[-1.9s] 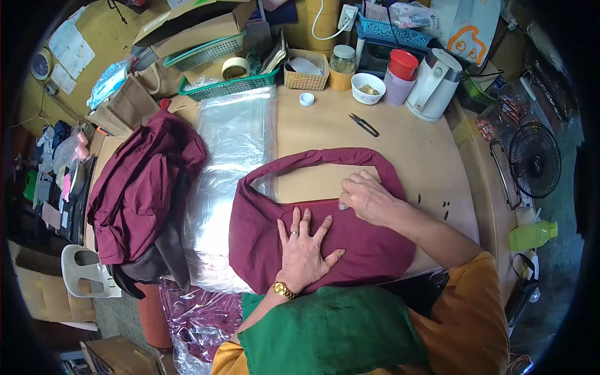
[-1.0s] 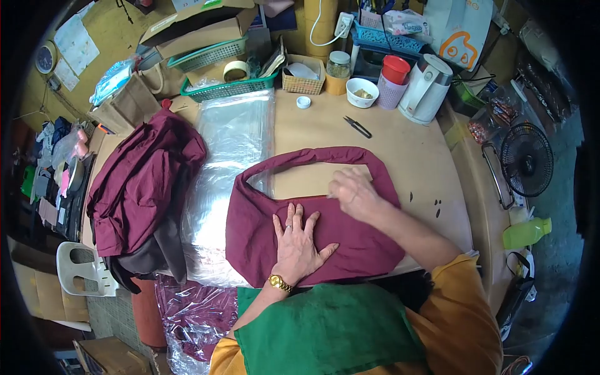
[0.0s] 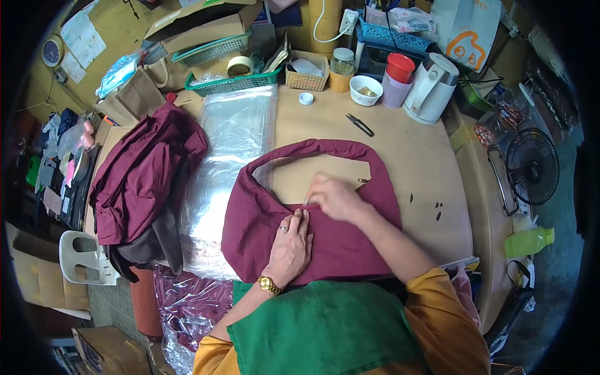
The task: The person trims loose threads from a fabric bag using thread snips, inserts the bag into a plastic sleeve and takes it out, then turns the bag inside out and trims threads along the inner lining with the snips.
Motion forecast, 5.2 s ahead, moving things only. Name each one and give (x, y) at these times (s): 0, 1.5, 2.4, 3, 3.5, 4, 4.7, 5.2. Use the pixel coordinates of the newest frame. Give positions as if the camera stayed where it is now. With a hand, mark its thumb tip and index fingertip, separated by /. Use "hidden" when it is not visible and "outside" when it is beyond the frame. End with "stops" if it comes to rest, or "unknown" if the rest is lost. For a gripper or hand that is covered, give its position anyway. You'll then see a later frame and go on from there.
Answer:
maroon fabric shoulder bag: (319, 242) (313, 230) (316, 239) (317, 239) (317, 241) (317, 241) (316, 241) (307, 250)
small white cloth wad: (307, 202) (302, 99) (311, 206) (304, 204) (313, 205) (309, 204) (311, 197) (299, 213)
right hand: (316, 195)/(316, 197) (304, 89)/(305, 91) (313, 205)/(316, 204) (310, 203)/(310, 205) (317, 204)/(315, 204) (317, 200)/(314, 202) (319, 199)/(316, 197) (304, 213)/(306, 211)

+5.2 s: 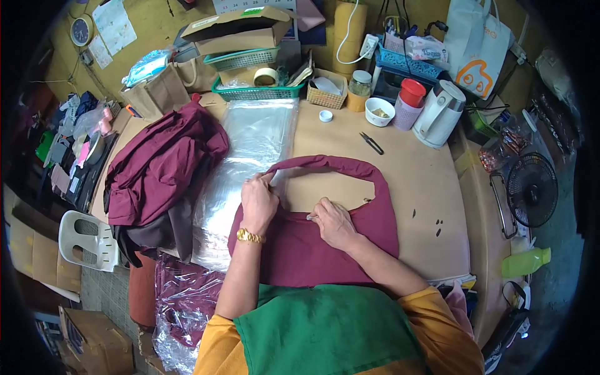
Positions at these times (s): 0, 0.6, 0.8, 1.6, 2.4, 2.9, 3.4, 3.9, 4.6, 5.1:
maroon fabric shoulder bag: (314, 251) (311, 255) (309, 254) (318, 260) (319, 261) (317, 261) (301, 229) (278, 221) (283, 241) (281, 240)
small white cloth wad: (310, 217) (282, 202) (272, 197) (297, 223) (288, 200) (317, 191) (348, 182) (317, 162) (324, 174) (341, 168)
left hand: (275, 189)/(272, 178) (287, 212)/(271, 186) (285, 210)/(269, 184) (287, 206)/(270, 185) (284, 213)/(273, 189) (284, 215)/(272, 187) (269, 196)/(272, 182) (326, 192)/(323, 179) (318, 209)/(321, 197) (316, 214)/(324, 194)
right hand: (314, 217)/(317, 215) (277, 180)/(277, 179) (282, 194)/(282, 195) (303, 220)/(306, 220) (292, 200)/(296, 201) (285, 199)/(288, 201) (350, 186)/(352, 185) (318, 161)/(319, 158) (327, 170)/(329, 170) (344, 166)/(346, 169)

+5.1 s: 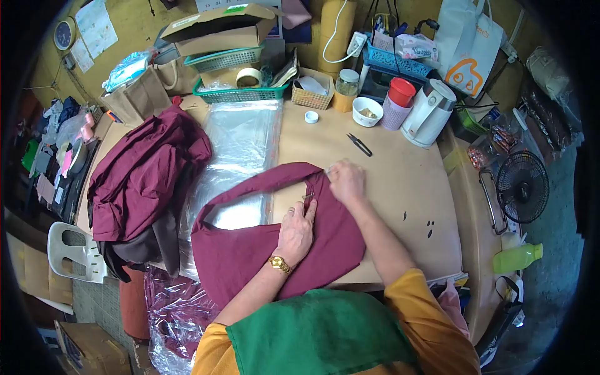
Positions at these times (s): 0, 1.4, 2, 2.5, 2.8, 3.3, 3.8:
maroon fabric shoulder bag: (270, 249) (271, 249) (269, 252) (273, 246) (277, 242) (301, 251) (303, 246)
small white cloth wad: (329, 172) (315, 177) (302, 184) (357, 149) (314, 119) (304, 127) (304, 127)
black thread snips: (360, 144) (360, 144) (360, 144) (352, 138) (324, 134) stops
left hand: (305, 221)/(312, 200) (307, 220)/(310, 200) (308, 222)/(311, 207) (315, 225)/(324, 201) (323, 224)/(331, 199) (253, 191)/(253, 189) (208, 187)/(224, 178)
right hand: (332, 170)/(334, 173) (320, 178)/(319, 180) (307, 183)/(307, 183) (360, 151)/(359, 151) (321, 116)/(320, 117) (316, 203)/(323, 201) (338, 199)/(351, 173)

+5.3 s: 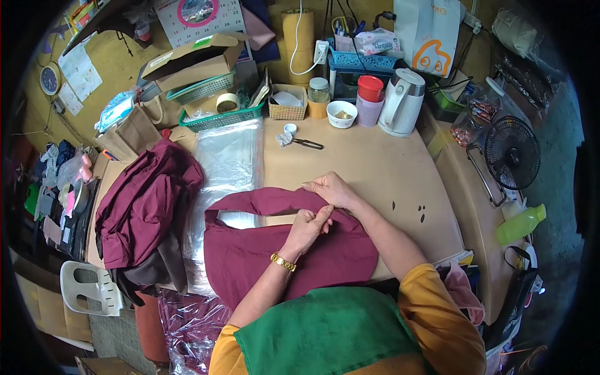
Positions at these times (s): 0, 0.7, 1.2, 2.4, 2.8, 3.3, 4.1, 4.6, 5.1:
maroon fabric shoulder bag: (286, 251) (305, 251) (298, 256) (301, 255) (302, 250) (299, 219) (300, 224) (301, 222) (312, 218)
left hand: (331, 206)/(331, 226) (233, 206)/(234, 201) (253, 218)/(250, 200) (243, 194)/(244, 197) (241, 202)/(242, 198) (255, 231)/(239, 206) (227, 275)/(224, 259) (273, 243)/(260, 220) (226, 274)/(215, 252)
right hand: (302, 184)/(312, 197) (350, 180)/(348, 174) (269, 213)/(270, 211) (270, 210)/(258, 193) (317, 183)/(312, 172) (351, 202)/(357, 179) (392, 227)/(389, 222) (327, 235)/(333, 207) (345, 226)/(347, 204)

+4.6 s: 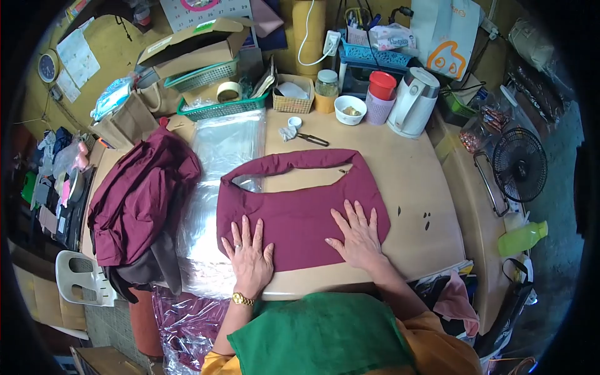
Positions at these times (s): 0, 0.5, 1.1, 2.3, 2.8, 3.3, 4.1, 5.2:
maroon fabric shoulder bag: (302, 223) (311, 220) (317, 216) stops
clear plastic sleeve: hidden hidden (207, 240) (216, 228) (216, 227) (208, 235) (209, 235) (175, 286)
left hand: (272, 246)/(259, 221) (221, 276)/(210, 253) (210, 248)/(205, 239) (184, 241)/(183, 234) (180, 239)/(181, 237) (177, 240)/(179, 234) (186, 256)/(189, 247) (249, 278)/(247, 277)
right hand: (329, 240)/(337, 210) (348, 231)/(352, 208) (211, 238)/(213, 236) (206, 267)/(194, 242) (205, 266)/(194, 245) (203, 261)/(192, 230) (192, 273)/(182, 255) (239, 251)/(228, 274)

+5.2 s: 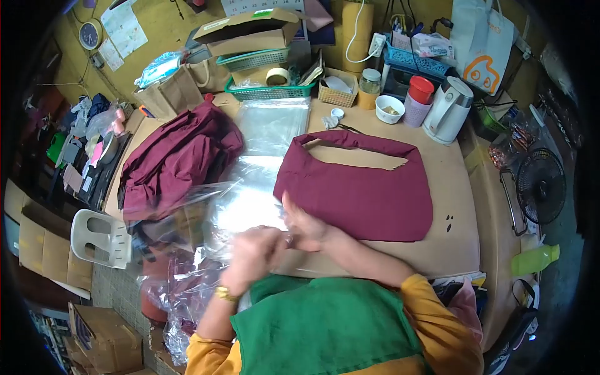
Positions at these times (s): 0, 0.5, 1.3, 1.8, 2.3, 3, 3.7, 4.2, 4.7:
clear plastic sleeve: (206, 239) (327, 244) (320, 254) (329, 238) (336, 240) (327, 242) (347, 247) (299, 243) (312, 230)
left hand: (281, 242)/(279, 240) (349, 216)/(340, 200) (299, 235)/(296, 230) (282, 208)/(271, 207) (341, 210)/(338, 178) (361, 218)/(363, 214) (298, 282)/(296, 269) (225, 213)/(237, 200) (239, 215)/(248, 221)
right hand: (276, 214)/(261, 236) (371, 225)/(372, 222) (364, 220)/(368, 216) (395, 198)/(398, 201) (386, 206)/(385, 205) (376, 197)/(379, 200) (439, 185)/(435, 188) (376, 232)/(382, 231) (399, 216)/(399, 220)

